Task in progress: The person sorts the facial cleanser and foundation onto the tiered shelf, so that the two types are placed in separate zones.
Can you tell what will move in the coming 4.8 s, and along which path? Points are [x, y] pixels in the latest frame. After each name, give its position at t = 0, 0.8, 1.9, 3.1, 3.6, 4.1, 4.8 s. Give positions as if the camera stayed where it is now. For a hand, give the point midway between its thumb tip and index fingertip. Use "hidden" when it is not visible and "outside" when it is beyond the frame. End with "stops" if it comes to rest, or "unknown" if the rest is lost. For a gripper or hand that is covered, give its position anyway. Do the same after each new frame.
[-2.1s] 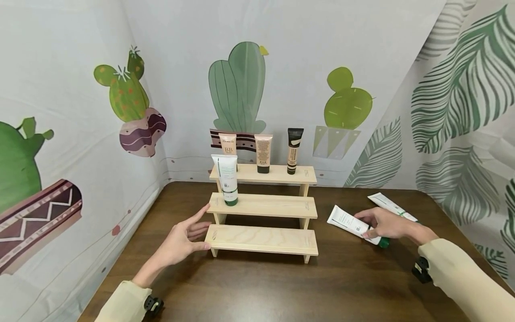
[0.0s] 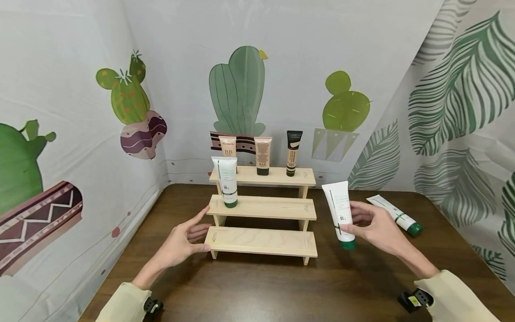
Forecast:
white cleanser tube with green cap: [342, 215] [312, 196] [270, 182] [263, 183] stops
right hand: [344, 216] [314, 197] [271, 184] [263, 184] stops

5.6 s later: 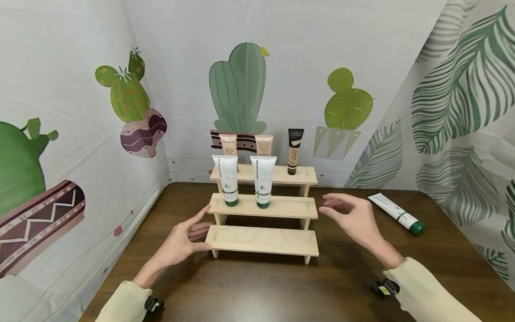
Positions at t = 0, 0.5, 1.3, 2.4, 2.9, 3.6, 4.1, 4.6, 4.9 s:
white cleanser tube with green cap: [398, 213] [398, 213] [396, 211] [396, 211] [392, 212] [382, 219] [376, 224] [370, 227] [371, 227]
right hand: [323, 203] [363, 217] [400, 217] [403, 215] [400, 218] [389, 224] [382, 227] [377, 231] [377, 228]

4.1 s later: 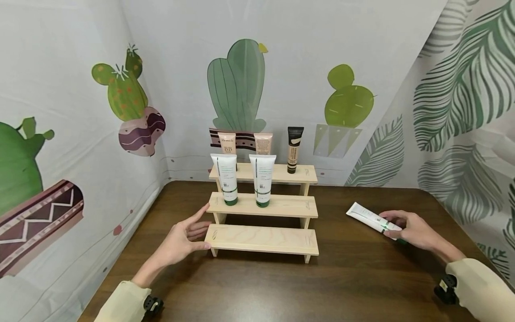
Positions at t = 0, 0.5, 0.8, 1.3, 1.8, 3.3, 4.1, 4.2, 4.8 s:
white cleanser tube with green cap: [377, 223] [371, 226] [371, 226] [371, 227] [370, 228] [365, 229] [354, 222] [352, 219] [342, 204]
right hand: [383, 226] [378, 230] [378, 227] [375, 227] [372, 228] [367, 230] [357, 223] [355, 221] [345, 205]

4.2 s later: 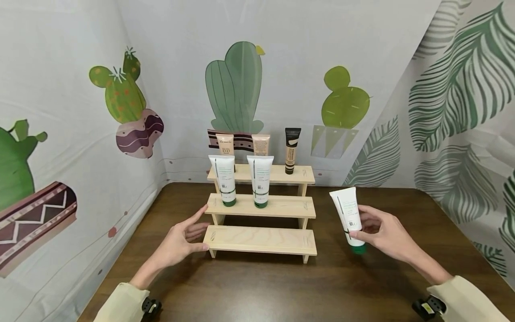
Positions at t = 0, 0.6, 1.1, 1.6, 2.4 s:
white cleanser tube with green cap: [350, 219] [340, 203] [324, 190] [308, 183] hidden
right hand: [353, 221] [342, 205] [325, 193] [309, 188] unknown

